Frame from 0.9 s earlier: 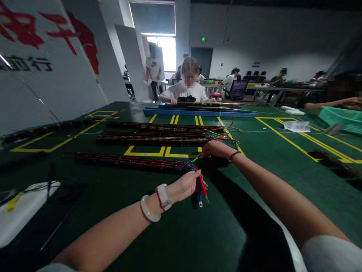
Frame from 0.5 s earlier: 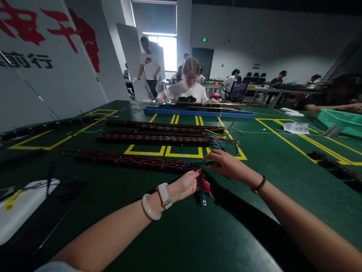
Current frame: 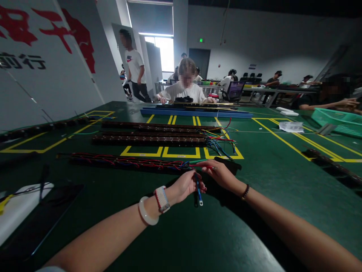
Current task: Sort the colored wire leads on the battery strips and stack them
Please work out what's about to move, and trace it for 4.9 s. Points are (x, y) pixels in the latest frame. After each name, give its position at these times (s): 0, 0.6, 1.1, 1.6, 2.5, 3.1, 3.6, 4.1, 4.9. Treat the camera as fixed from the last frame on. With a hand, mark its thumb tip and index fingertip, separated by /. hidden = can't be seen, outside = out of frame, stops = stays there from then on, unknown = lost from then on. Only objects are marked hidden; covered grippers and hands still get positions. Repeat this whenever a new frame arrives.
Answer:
left hand: (195, 172)/(201, 176) (197, 172)/(199, 177) (197, 171)/(198, 179) (194, 181)/(189, 185) (193, 169)/(202, 181) (195, 169)/(204, 177) (198, 169)/(202, 170) (197, 167)/(201, 169) (198, 169)/(202, 173)
right hand: (203, 168)/(197, 167) (174, 161)/(178, 160) (193, 167)/(189, 162) (194, 164)/(189, 162) (192, 163)/(193, 171) unknown

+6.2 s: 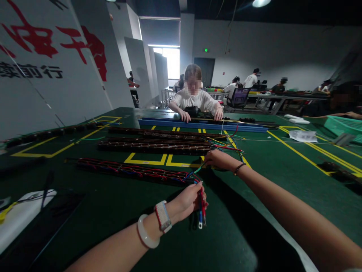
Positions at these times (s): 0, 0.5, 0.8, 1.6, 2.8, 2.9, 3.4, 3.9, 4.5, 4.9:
battery strip with red, blue and green leads: (135, 172) (135, 171) (135, 171) (138, 166) (139, 171) (138, 173) (130, 179) (140, 174) (164, 152) (168, 153)
left hand: (202, 183)/(203, 190) (203, 181)/(206, 188) (199, 182)/(204, 190) (206, 188)/(206, 191) (206, 191)/(199, 206) (203, 187)/(196, 202) (145, 183)/(146, 160) (145, 175)/(149, 156) unknown
right hand: (206, 164)/(204, 165) (221, 202)/(211, 187) (209, 190)/(201, 185) (179, 170)/(183, 170) (206, 180)/(201, 171) (207, 179)/(203, 170) (160, 210)/(154, 188) (185, 182)/(189, 174) (212, 159)/(214, 153) (226, 190)/(216, 182)

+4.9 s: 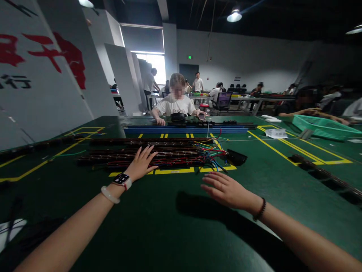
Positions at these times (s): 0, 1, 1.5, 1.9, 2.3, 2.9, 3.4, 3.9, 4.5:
battery strip with yellow and blue leads: (331, 180) hidden hidden hidden (166, 174) (116, 197) (125, 195) stops
left hand: (158, 167)/(158, 153) (146, 200)/(156, 181) (139, 208)/(148, 188) (150, 226)/(165, 205) (168, 267)/(185, 252) outside (203, 248)/(203, 231) (216, 260)/(216, 250) (201, 211)/(208, 218)

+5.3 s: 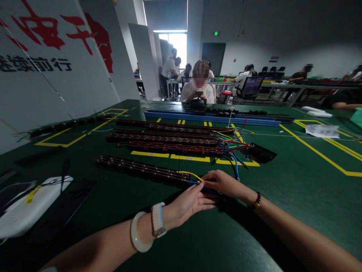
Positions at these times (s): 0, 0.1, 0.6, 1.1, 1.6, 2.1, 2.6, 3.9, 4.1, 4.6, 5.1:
left hand: (204, 183)/(210, 185) (203, 182)/(208, 183) (199, 179)/(207, 183) (200, 181)/(203, 191) (201, 182)/(205, 190) (200, 182)/(207, 190) (202, 183)/(209, 190) (191, 186)/(181, 191) (184, 178)/(179, 178) (176, 180)/(177, 176) (176, 176)/(176, 176)
right hand: (202, 183)/(200, 187) (201, 182)/(199, 186) (204, 184)/(200, 183) (206, 168)/(206, 170) (213, 202)/(214, 192) (218, 181)/(218, 181) (162, 166)/(163, 165) (205, 174)/(204, 173) stops

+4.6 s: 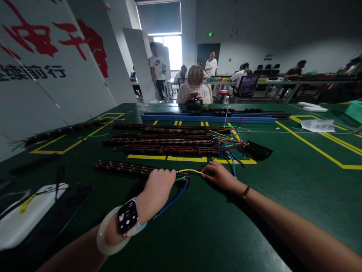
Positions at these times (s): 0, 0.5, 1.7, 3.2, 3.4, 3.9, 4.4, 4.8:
left hand: (172, 182)/(174, 178) (172, 178)/(172, 178) (192, 194)/(183, 196) (199, 184)/(203, 187) (199, 184)/(204, 188) (199, 184)/(202, 185) (203, 191)/(206, 187) (202, 187)/(206, 188)
right hand: (202, 176)/(202, 174) (202, 176)/(203, 175) (202, 186)/(204, 192) (208, 168)/(209, 170) (204, 169)/(207, 170) (215, 198)/(217, 191) (204, 168)/(207, 168) (159, 174)/(161, 170)

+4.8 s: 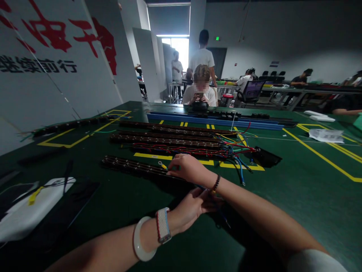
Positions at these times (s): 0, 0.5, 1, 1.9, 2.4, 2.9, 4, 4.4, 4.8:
left hand: (211, 190)/(215, 192) (211, 190)/(214, 195) (199, 195)/(191, 203) (177, 178)/(182, 175) (182, 179)/(182, 179) (212, 201)/(211, 202) (209, 183)/(213, 185) (207, 184)/(210, 187) (205, 182)/(210, 184)
right hand: (168, 175)/(170, 171) (205, 166)/(204, 165) (209, 173)/(207, 174) (209, 177)/(208, 175) (209, 176)/(208, 175) (209, 180)/(206, 181) (210, 195)/(203, 184) (211, 193)/(208, 197) (214, 175)/(211, 176)

